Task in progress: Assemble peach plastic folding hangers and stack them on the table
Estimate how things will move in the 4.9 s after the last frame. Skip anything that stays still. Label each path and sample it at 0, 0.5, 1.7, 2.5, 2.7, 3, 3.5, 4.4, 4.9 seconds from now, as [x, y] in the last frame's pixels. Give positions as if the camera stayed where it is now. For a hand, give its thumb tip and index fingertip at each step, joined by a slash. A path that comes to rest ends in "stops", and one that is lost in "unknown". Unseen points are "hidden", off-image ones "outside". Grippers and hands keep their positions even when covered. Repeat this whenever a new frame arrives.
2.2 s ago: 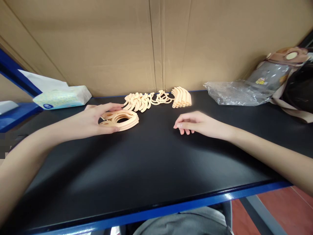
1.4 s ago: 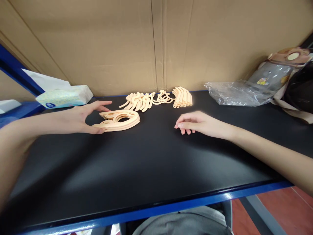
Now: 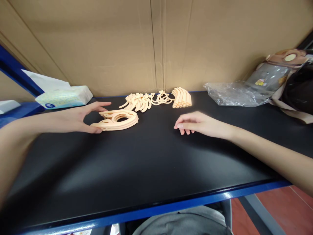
left hand: [103, 127]/[108, 103] [103, 127]/[108, 103] [102, 127]/[106, 102] [103, 126]/[108, 104] [107, 117]/[111, 107] [109, 118]/[113, 107] [109, 118]/[113, 106] [110, 118]/[113, 113] [110, 127]/[113, 108]

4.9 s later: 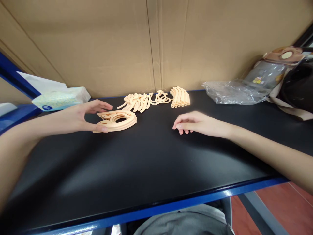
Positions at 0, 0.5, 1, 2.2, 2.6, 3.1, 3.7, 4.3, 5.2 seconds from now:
left hand: [108, 128]/[111, 109] [108, 130]/[113, 108] [108, 129]/[111, 108] [105, 129]/[109, 107] [104, 131]/[108, 108] [153, 136]/[157, 117] [168, 137]/[172, 126] stops
right hand: [176, 128]/[175, 131] [176, 127]/[175, 132] [176, 127]/[175, 132] [176, 128]/[175, 132] [176, 127]/[175, 132] [175, 127]/[174, 131] [180, 87]/[186, 83] [177, 91]/[182, 86] [178, 92]/[183, 86]

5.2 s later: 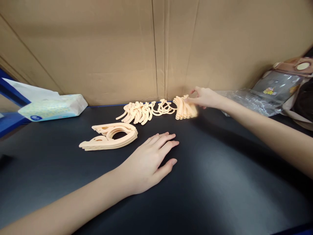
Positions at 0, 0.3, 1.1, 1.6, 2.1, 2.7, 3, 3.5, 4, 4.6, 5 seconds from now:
long curved peach hanger arm: hidden [192, 104] [199, 98] [198, 96] [181, 113] [182, 146] [181, 147] [189, 147] [189, 149] [186, 148] [183, 149]
long curved peach hanger arm: hidden [193, 103] [200, 96] [199, 94] [183, 110] [183, 143] [182, 142] [187, 134] [186, 135] [187, 142] [184, 144]
left hand: [175, 160]/[179, 145] [175, 161]/[179, 145] [174, 161]/[180, 146] [175, 160]/[180, 146] [172, 152]/[171, 130] [170, 143]/[170, 139] [169, 144]/[169, 146] [167, 144]/[167, 142] [167, 147]/[165, 144] [169, 149]/[176, 144] [170, 154]/[175, 147]
right hand: [185, 102]/[190, 96] [186, 104]/[189, 96] [191, 94]/[193, 86] [192, 93]/[194, 85] [185, 116]/[178, 107] [182, 153]/[173, 142] [181, 149]/[175, 135] [186, 136]/[187, 138] [186, 136]/[187, 139] [182, 151]/[184, 141] [185, 152]/[181, 146]

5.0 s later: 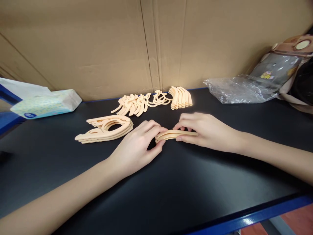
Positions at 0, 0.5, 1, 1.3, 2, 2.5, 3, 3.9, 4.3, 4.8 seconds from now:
long curved peach hanger arm: [176, 136] [175, 144] [175, 151] [175, 151] [176, 154] [179, 155] stops
long curved peach hanger arm: [178, 132] [177, 140] [176, 145] [176, 145] [175, 148] stops
peach hanger hook: hidden hidden hidden hidden hidden hidden hidden [154, 106] [159, 131] [160, 138]
left hand: [163, 141]/[168, 135] [165, 146]/[167, 143] [162, 154]/[166, 148] [165, 148]/[169, 144] [153, 137]/[163, 129] [149, 138]/[162, 130] [150, 137]/[162, 130] [153, 137]/[160, 136] [155, 132]/[163, 129] [159, 137]/[160, 139]
right hand: [178, 139]/[175, 133] [178, 150]/[179, 143] [178, 157]/[178, 148] [177, 158]/[178, 147] [176, 164]/[181, 150] [173, 103]/[174, 104] [164, 94]/[164, 96] [169, 102]/[169, 106] [175, 123]/[174, 128] [173, 128]/[171, 132]

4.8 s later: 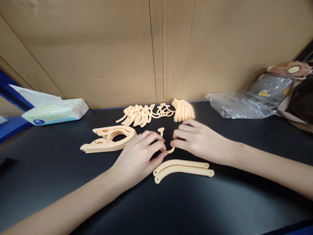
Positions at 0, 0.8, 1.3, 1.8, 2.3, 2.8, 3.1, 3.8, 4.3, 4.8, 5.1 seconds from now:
short peach hanger connector: hidden hidden hidden hidden hidden [131, 112] [131, 113] [132, 102] [169, 122] [174, 120] [174, 120]
left hand: [165, 151]/[165, 153] [164, 153]/[163, 156] [163, 153]/[164, 156] [164, 152]/[165, 153] [148, 115]/[146, 113] [136, 111]/[131, 107] [137, 113]/[130, 113] [133, 93]/[128, 100] [167, 122]/[167, 119] [151, 120]/[143, 120] [149, 126]/[139, 126]
right hand: [178, 142]/[176, 145] [177, 144]/[173, 147] [178, 144]/[173, 148] [178, 143]/[172, 149] [180, 142]/[171, 147] [178, 143]/[172, 147] [178, 144]/[171, 146] [175, 144]/[169, 144] [175, 132]/[176, 136] [176, 127]/[183, 134] [176, 127]/[182, 134]

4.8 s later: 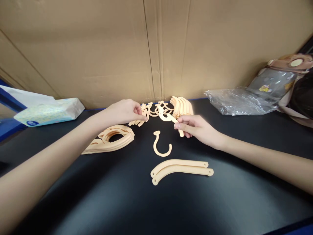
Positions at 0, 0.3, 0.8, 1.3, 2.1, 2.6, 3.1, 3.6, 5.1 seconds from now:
short peach hanger connector: [171, 118] [172, 119] [176, 116] [184, 113] [184, 115] [177, 134] [175, 135] [174, 136] [186, 135]
short peach hanger connector: hidden [140, 115] [148, 108] [179, 117] [179, 122] [176, 137] [174, 138] [174, 140] [185, 138]
left hand: [148, 119]/[140, 119] [146, 125]/[136, 126] [151, 113]/[142, 117] [176, 126]/[172, 129] [174, 135]/[176, 135] [164, 141]/[169, 137] [162, 142]/[165, 139] [162, 140]/[164, 139] [169, 137]/[174, 134]
right hand: [174, 125]/[181, 133] [174, 126]/[180, 133] [175, 125]/[179, 124] [177, 124]/[178, 121] [176, 119]/[178, 121] [189, 130]/[188, 129] [189, 135]/[186, 130] [188, 133]/[188, 133] [196, 132]/[195, 132]

